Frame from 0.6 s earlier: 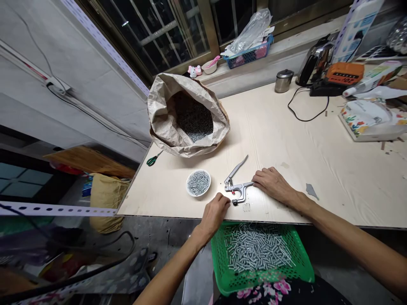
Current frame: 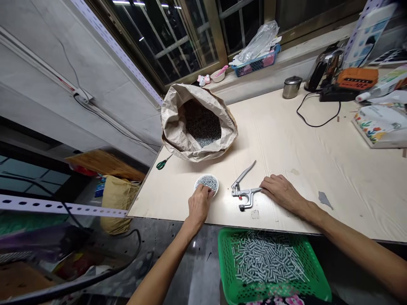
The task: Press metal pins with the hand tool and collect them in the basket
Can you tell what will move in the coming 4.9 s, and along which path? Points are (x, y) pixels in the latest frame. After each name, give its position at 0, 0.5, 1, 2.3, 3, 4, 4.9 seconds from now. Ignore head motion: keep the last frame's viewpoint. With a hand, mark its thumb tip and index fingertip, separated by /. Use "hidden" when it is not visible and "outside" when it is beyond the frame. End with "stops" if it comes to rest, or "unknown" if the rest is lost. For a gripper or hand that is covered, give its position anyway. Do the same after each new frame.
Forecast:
silver hand press pliers: (244, 190) (245, 190) (245, 190) (246, 192) (248, 195) (249, 198) (248, 195)
left hand: (212, 191)/(211, 191) (209, 196)/(211, 198) (208, 191)/(210, 194) (241, 200)/(240, 201) (244, 206)/(240, 214) (247, 206)/(241, 205) (258, 207)/(265, 201)
right hand: (261, 187)/(263, 190) (262, 188)/(264, 190) (261, 187)/(264, 190) (269, 190)/(268, 196) (268, 194)/(269, 199) (268, 205)/(264, 187) (267, 191)/(266, 185)

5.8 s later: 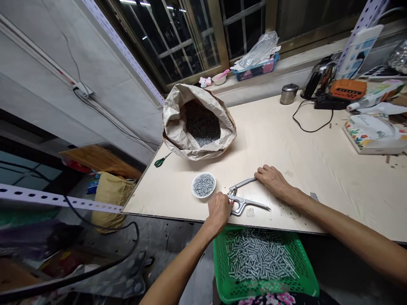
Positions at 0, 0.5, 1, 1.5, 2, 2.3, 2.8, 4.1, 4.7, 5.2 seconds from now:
small metal pin: hidden hidden hidden (231, 204) (232, 211) (232, 212) (232, 213) hidden hidden hidden
left hand: (228, 201)/(228, 204) (199, 182)/(200, 185) (202, 179)/(202, 180) (231, 201)/(231, 205) (233, 211)/(231, 216) (233, 212)/(230, 218) (235, 212)/(230, 217) (226, 199)/(224, 205) (228, 207)/(227, 215) (228, 208)/(229, 217)
right hand: (261, 176)/(259, 181) (261, 177)/(259, 181) (261, 177)/(259, 181) (262, 171)/(259, 176) (264, 174)/(260, 180) (265, 179)/(261, 184) (259, 216)/(259, 189) (260, 186)/(256, 185) (256, 178)/(254, 182) (260, 174)/(259, 179)

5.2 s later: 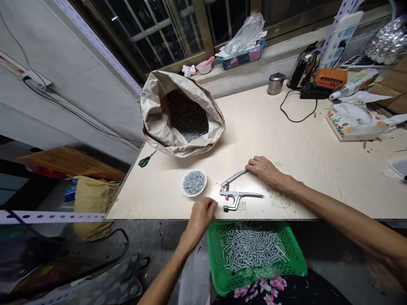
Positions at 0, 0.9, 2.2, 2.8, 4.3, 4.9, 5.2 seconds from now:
left hand: (220, 204)/(222, 213) (194, 181)/(196, 180) (226, 199)/(226, 201) (230, 201)/(225, 205) (239, 199)/(237, 190) (248, 197)/(248, 191) (226, 199)/(223, 200)
right hand: (251, 168)/(250, 172) (254, 168)/(250, 172) (250, 194)/(250, 195) (251, 192)/(249, 195) (254, 200)/(249, 188) (251, 197)/(250, 187) (255, 182)/(247, 178)

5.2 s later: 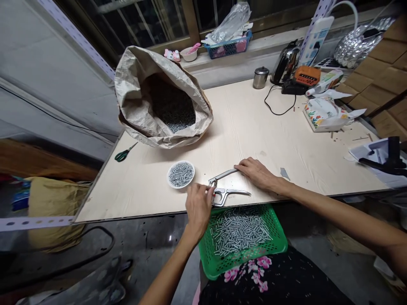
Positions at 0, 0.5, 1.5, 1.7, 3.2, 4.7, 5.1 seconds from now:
left hand: (215, 188)/(213, 190) (206, 194)/(206, 199) (192, 171)/(194, 171) (208, 188)/(209, 190) (210, 199)/(209, 203) (209, 200)/(209, 202) (215, 195)/(213, 193)
right hand: (242, 171)/(235, 168) (240, 168)/(236, 171) (240, 169)/(235, 171) (241, 168)/(236, 170) (234, 171)/(229, 170) (236, 198)/(225, 168) (235, 192)/(230, 178)

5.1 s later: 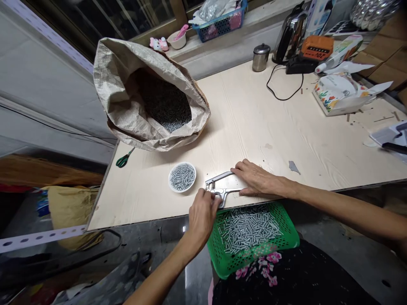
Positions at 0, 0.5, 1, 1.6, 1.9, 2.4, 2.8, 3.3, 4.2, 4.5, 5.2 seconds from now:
silver hand press pliers: (220, 187) (225, 182) (222, 185) (224, 181) (223, 179) (224, 180) (223, 180) (223, 180) (223, 179) (223, 181) (226, 186)
small metal pin: hidden hidden hidden hidden hidden hidden hidden hidden (215, 191) (217, 194) (217, 199)
left hand: (219, 196)/(217, 194) (237, 182)/(235, 180) (239, 194)/(242, 190) (207, 192)/(209, 195) (216, 190)/(213, 196) (215, 207)/(214, 208) (190, 179)/(192, 180) (187, 182)/(190, 181) (217, 190)/(216, 195) (218, 194)/(215, 200) (220, 199)/(216, 205)
right hand: (240, 192)/(233, 178) (237, 181)/(239, 180) (241, 171)/(240, 169) (236, 154)/(236, 158) (235, 152)/(236, 157) (236, 153)/(236, 158) (237, 152)/(235, 159) (237, 153)/(235, 158) (236, 153)/(235, 158) (236, 153)/(234, 159) (249, 192)/(234, 166)

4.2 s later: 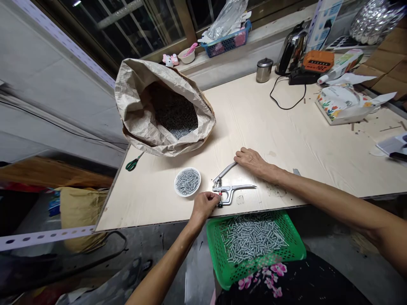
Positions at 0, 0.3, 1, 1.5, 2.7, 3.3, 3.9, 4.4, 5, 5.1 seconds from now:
silver hand press pliers: (227, 186) (227, 187) (230, 192) (234, 192) (223, 190) (228, 187) (226, 184) (229, 188) stops
small metal pin: (219, 197) (221, 200) (222, 205) hidden hidden hidden hidden hidden hidden hidden
left hand: (221, 196)/(220, 201) (222, 200)/(219, 206) (224, 205)/(220, 211) (236, 201)/(236, 184) (227, 210)/(228, 205) (216, 205)/(219, 205) (255, 203)/(251, 188) (225, 192)/(225, 181) (183, 185)/(186, 182) (182, 185)/(184, 181)
right hand: (240, 159)/(239, 164) (240, 160)/(239, 165) (253, 199)/(239, 172) (251, 201)/(240, 181) (243, 185)/(242, 187) (247, 180)/(246, 184) (240, 168)/(237, 170) (235, 165)/(233, 166) (240, 184)/(236, 183) (239, 187)/(236, 185)

